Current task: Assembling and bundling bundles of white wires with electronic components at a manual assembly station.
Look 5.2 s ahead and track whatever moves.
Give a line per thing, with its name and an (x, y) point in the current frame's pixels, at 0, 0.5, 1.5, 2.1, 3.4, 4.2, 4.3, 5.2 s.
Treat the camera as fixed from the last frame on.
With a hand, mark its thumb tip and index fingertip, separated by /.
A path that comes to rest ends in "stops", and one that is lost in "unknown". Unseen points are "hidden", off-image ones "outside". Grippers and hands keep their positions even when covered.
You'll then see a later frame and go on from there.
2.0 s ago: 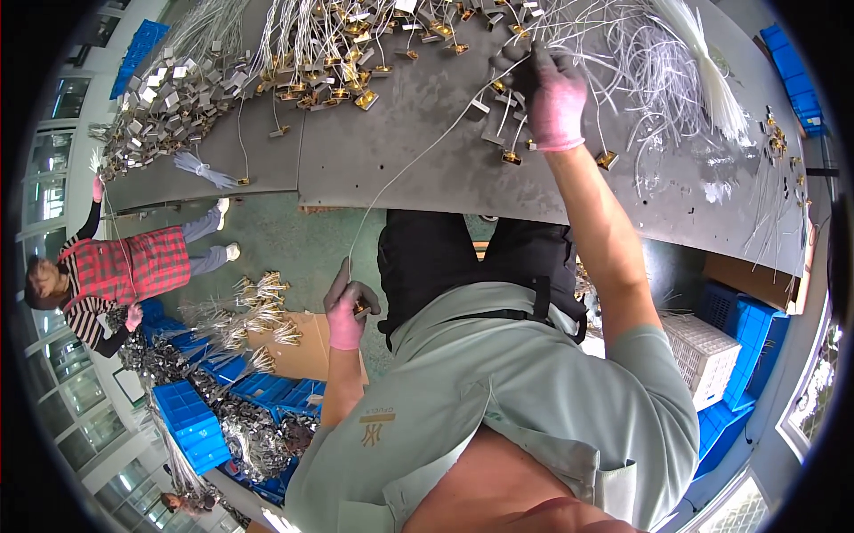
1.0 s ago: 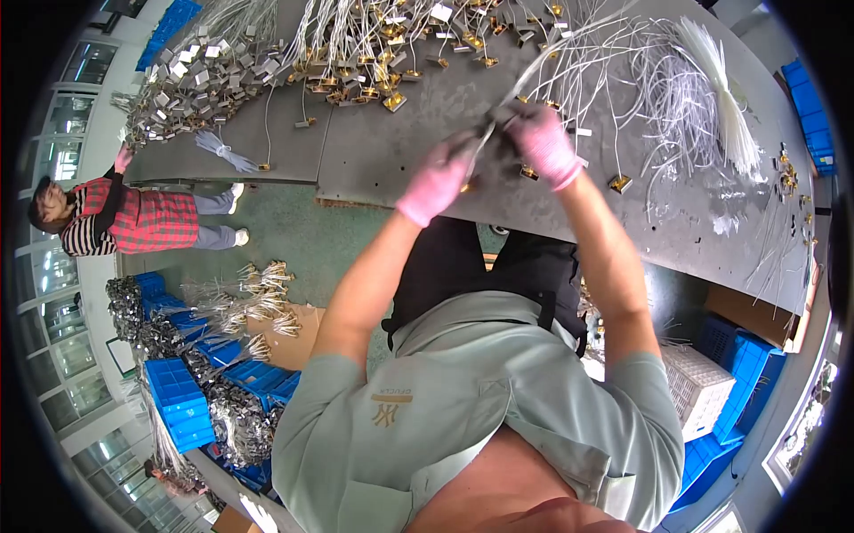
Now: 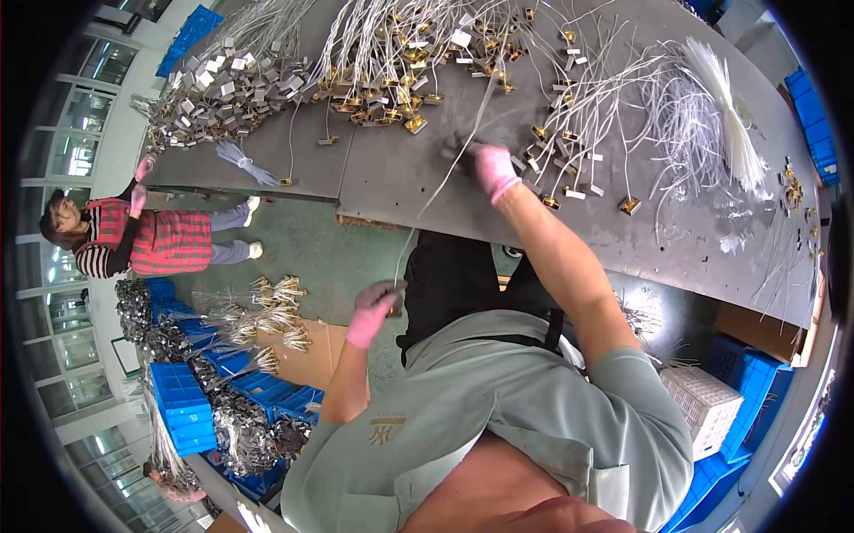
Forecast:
white wire with gold component: (447, 176) (446, 191) (478, 193) (495, 110) hidden hidden hidden hidden
white wire with gold component: hidden hidden hidden hidden (450, 179) (461, 168) (459, 191) (530, 117)
left hand: (394, 297)/(399, 285) (373, 309)/(373, 287) (400, 297)/(406, 276) (465, 134)/(447, 117) (391, 301)/(399, 285) (413, 268)/(422, 246) (412, 260)/(418, 238) (465, 160)/(471, 146)
right hand: (462, 141)/(455, 134) (540, 90)/(529, 84) (583, 78)/(563, 78) (512, 126)/(521, 126) (501, 111)/(492, 105) (445, 205)/(445, 205) (456, 178)/(454, 183) (494, 146)/(490, 157)

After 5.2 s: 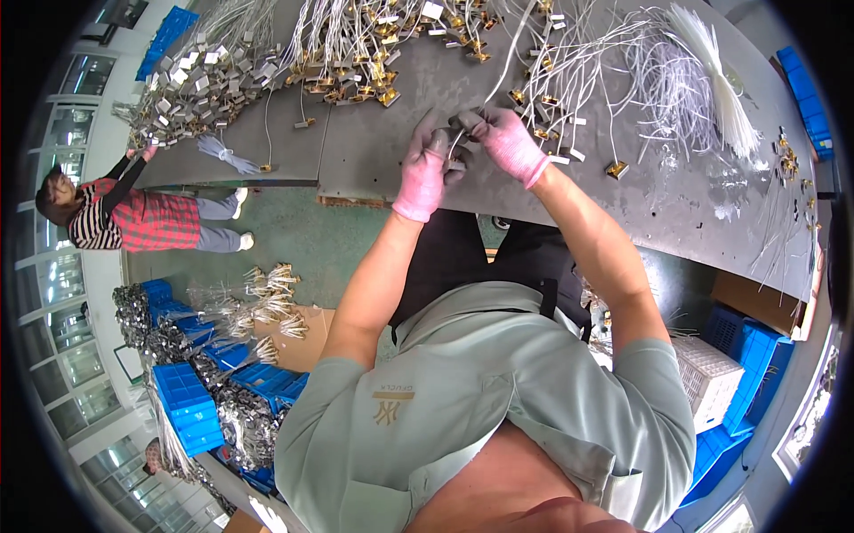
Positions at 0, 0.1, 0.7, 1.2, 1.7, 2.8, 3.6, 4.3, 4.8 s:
white wire with gold component: (499, 83) (509, 65) hidden hidden hidden hidden hidden hidden hidden
white wire with gold component: hidden hidden hidden hidden (414, 77) (494, 144) (503, 151) (493, 114) (536, 69)
left hand: (435, 132)/(441, 118) (465, 122)/(455, 100) (443, 96)/(429, 80) (460, 52)/(449, 43) (396, 141)/(400, 138) (403, 252)/(410, 243) (413, 256)/(422, 239) (438, 178)/(450, 178) (510, 96)/(498, 85)
right hand: (463, 115)/(462, 127) (482, 89)/(483, 103) (668, 144)/(673, 145) (693, 159)/(683, 149) (589, 90)/(577, 88) (649, 51)/(639, 46) (662, 69)/(651, 60) (491, 110)/(488, 123) (536, 76)/(540, 84)

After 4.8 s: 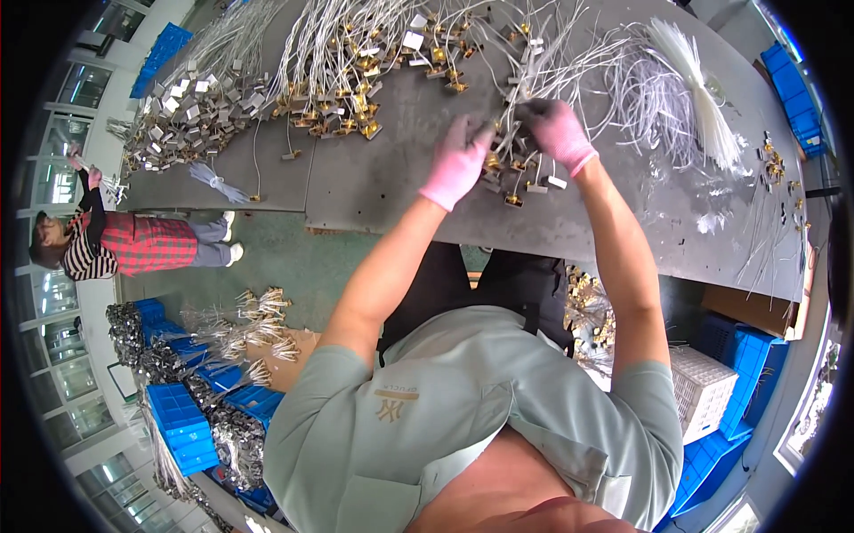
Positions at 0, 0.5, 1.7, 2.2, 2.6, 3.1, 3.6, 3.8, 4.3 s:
white wire with gold component: hidden (433, 85) (422, 176) (424, 165) (458, 123) hidden hidden hidden hidden
white wire with gold component: hidden hidden hidden hidden hidden hidden (438, 89) (434, 151) (421, 174)
left hand: (491, 129)/(480, 117) (443, 122)/(437, 113) (352, 303)/(357, 290) (378, 256)/(396, 245) (435, 170)/(442, 164) (477, 78)/(453, 59) (404, 161)/(405, 147) (364, 245)/(379, 262) (350, 291)/(356, 311)
right hand: (517, 107)/(521, 114) (539, 131)/(527, 127) (475, 90)/(465, 93) (412, 179)/(408, 186) (442, 150)/(437, 158) (595, 122)/(576, 121) (493, 134)/(483, 125) (452, 112)/(445, 108) (505, 64)/(496, 62)

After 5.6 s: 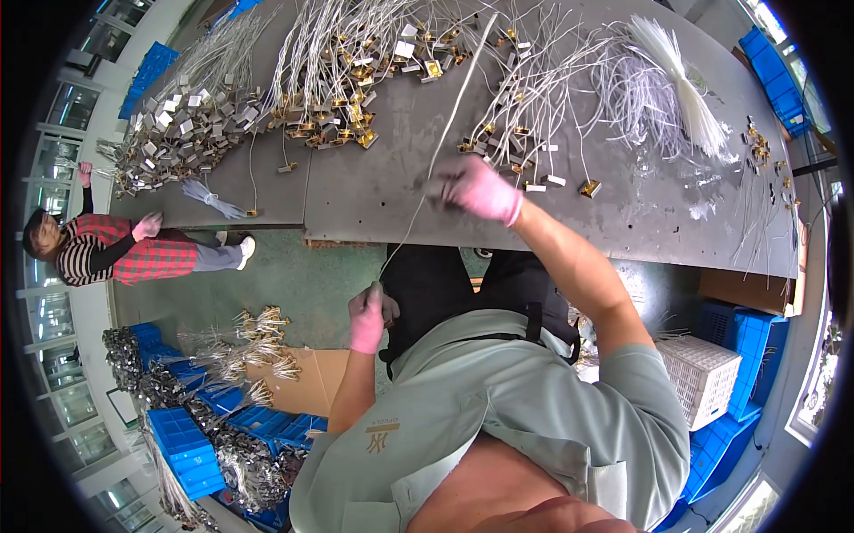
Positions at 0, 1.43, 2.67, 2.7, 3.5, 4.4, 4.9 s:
white wire with gold component: (435, 157) (456, 89) hidden hidden hidden hidden hidden
bundle of white wires with gold components: (528, 101) (528, 101) (422, 99) (406, 97) (497, 36) (481, 36) (506, 54)
left hand: (374, 282)/(383, 314) (447, 147)/(441, 141) (427, 87)/(428, 86) (416, 85)/(419, 83) (526, 59)/outside (465, 40)/(456, 36) (522, 71)/(525, 49)
right hand: (427, 191)/(430, 195) (624, 89)/(638, 83) (495, 120)/(495, 107) (509, 112)/(510, 103) (485, 2)/outside (680, 145)/(680, 145) (519, 12)/(502, 9)

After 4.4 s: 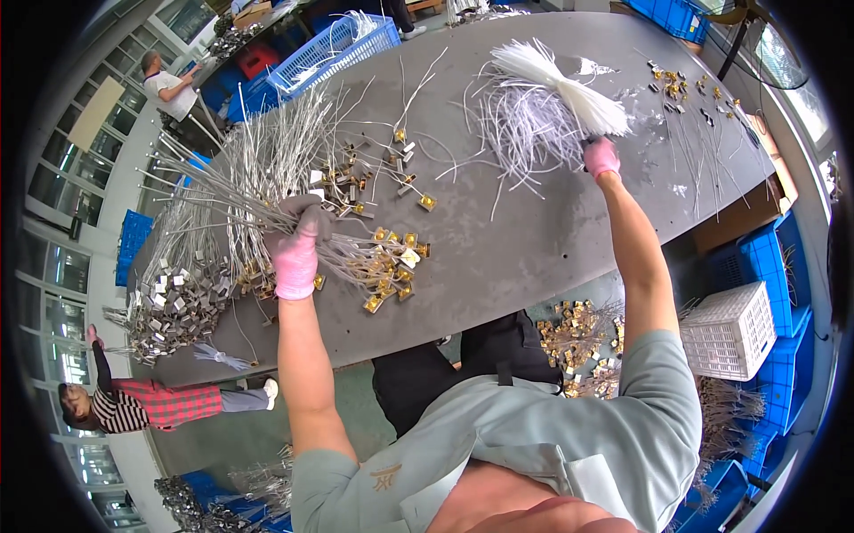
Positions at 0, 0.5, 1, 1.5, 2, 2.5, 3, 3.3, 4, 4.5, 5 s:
bundle of white wires with gold components: (296, 229) (341, 211) (333, 215) (335, 211) (356, 184) (328, 199) (341, 199) (359, 190) (336, 194) stops
white zip tie: hidden (347, 84) (283, 226) (246, 207) (303, 175) (308, 159) (313, 141) (317, 131) (295, 151) (292, 156) (258, 203)
left hand: (313, 210)/(315, 201) (363, 209)/(365, 183) (351, 194)/(347, 173) (322, 196)/(331, 180) (354, 172)/(373, 162) (327, 177)/(324, 174) (343, 183)/(337, 175) (341, 169)/(336, 162) (358, 182)/(353, 164) (352, 178)/(343, 171) (324, 187)/(333, 180)
right hand: (586, 144)/(588, 143) (346, 155)/(336, 158) (447, 250)/(446, 250) (306, 299)/(295, 293) (343, 151)/(334, 149) (308, 164)/(286, 165) (288, 173)/(253, 178) (429, 87)/(428, 87) (350, 193)/(351, 186) (348, 207)/(352, 201) (288, 185)/(287, 184)

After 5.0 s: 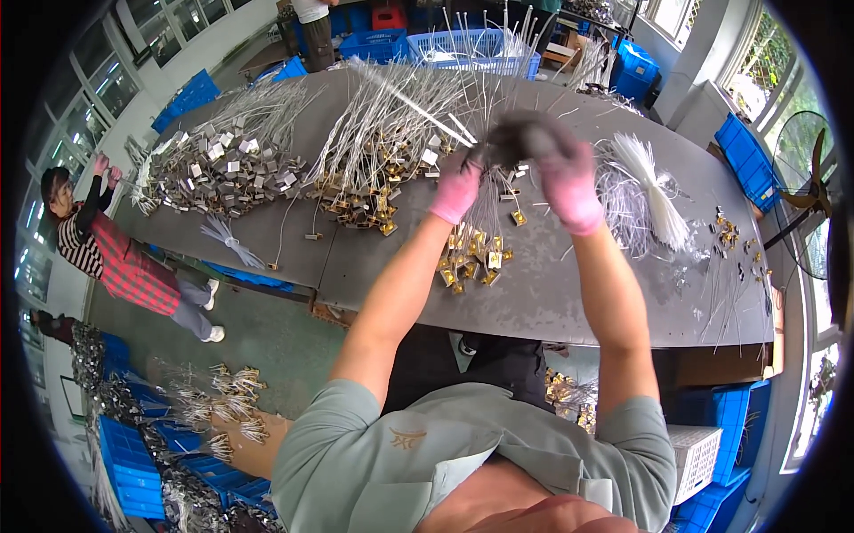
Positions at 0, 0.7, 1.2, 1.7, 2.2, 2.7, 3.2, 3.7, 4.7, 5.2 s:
bundle of white wires with gold components: (487, 167) (502, 163) (490, 155) (491, 169) (487, 171) (481, 180) (491, 178) (481, 178) (474, 181) (468, 176)
white zip tie: (438, 123) hidden hidden (516, 163) (460, 184) (458, 179) (456, 175) (451, 167) (458, 146) hidden
left hand: (482, 152)/(484, 152) (493, 149)/(496, 146) (485, 137)/(483, 123) (507, 164)/(499, 131) (497, 185)/(497, 178) (483, 184)/(487, 179) (486, 164)/(494, 157) (475, 156)/(484, 150) (478, 164)/(483, 153) (464, 167)/(470, 146)
right hand: (528, 130)/(509, 128) (512, 130)/(505, 127) (527, 137)/(511, 129) (501, 145)/(486, 138) (500, 165)/(473, 143) (509, 145)/(493, 129) (508, 166)/(505, 159) (502, 169)/(500, 163) (495, 175)/(493, 167) (480, 154)/(489, 149)

